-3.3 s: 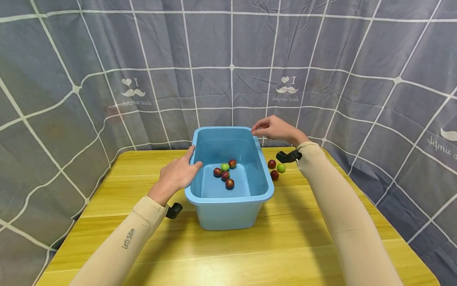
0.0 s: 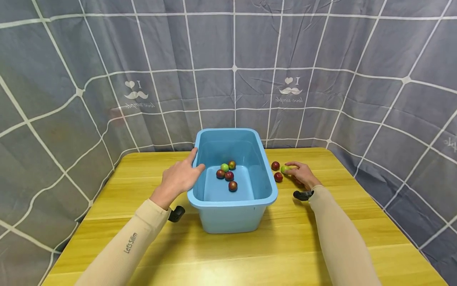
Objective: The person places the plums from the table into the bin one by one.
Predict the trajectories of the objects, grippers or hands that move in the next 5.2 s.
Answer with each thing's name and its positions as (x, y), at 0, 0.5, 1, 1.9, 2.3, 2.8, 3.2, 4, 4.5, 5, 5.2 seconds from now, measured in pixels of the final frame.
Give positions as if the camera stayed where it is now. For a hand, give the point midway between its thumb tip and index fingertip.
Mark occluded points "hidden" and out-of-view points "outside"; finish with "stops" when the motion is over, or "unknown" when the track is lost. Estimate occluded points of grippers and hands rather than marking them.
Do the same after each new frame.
green plum: (285, 169) (285, 170) (286, 168) (283, 154) (280, 146) (272, 139) (263, 135) (240, 139) (238, 142) (238, 180) (238, 180)
right hand: (283, 168) (282, 169) (284, 167) (282, 153) (278, 145) (268, 138) (259, 135) (235, 140) (233, 144) (236, 142) (240, 138)

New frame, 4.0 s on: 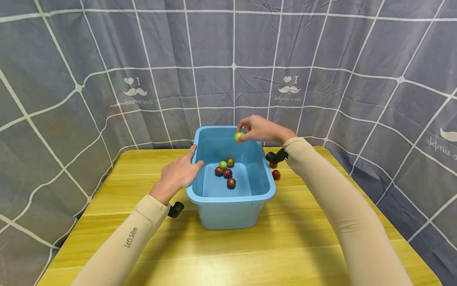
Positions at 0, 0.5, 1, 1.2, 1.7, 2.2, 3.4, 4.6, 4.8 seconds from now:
green plum: (239, 137) (237, 140) (236, 177) stops
right hand: (234, 138) (232, 142) (235, 140) (239, 136) (260, 133) (274, 140) (278, 165) (275, 174) (275, 174)

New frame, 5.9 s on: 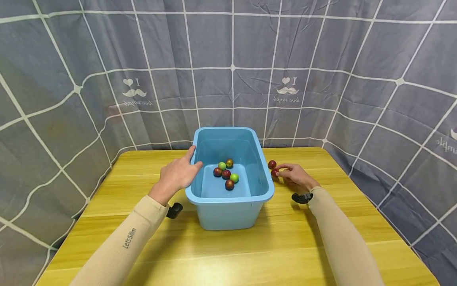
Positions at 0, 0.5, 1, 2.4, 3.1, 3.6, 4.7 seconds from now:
dark red plum: (275, 172) (275, 162) (273, 147) (250, 129) (240, 136) (238, 140) (239, 172)
right hand: (274, 172) (274, 161) (272, 146) (247, 129) (236, 134) (235, 140) (241, 137)

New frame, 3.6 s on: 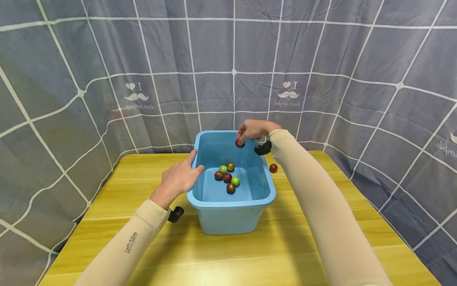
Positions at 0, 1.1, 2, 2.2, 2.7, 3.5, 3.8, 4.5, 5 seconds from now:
dark red plum: (240, 143) (241, 175) stops
right hand: (236, 143) (242, 140) (265, 137) (268, 140) (274, 148) (273, 159) (273, 161) (272, 164) (272, 165)

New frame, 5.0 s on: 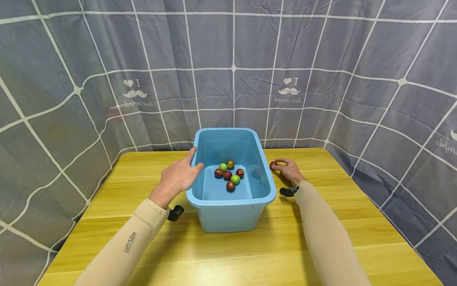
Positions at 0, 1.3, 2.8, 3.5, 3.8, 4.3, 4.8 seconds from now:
dark red plum: (273, 165) (277, 160) (268, 136) (261, 130) (254, 130) (239, 137) (233, 145)
right hand: (272, 163) (274, 159) (266, 135) (258, 129) (251, 129) (236, 137) (229, 145)

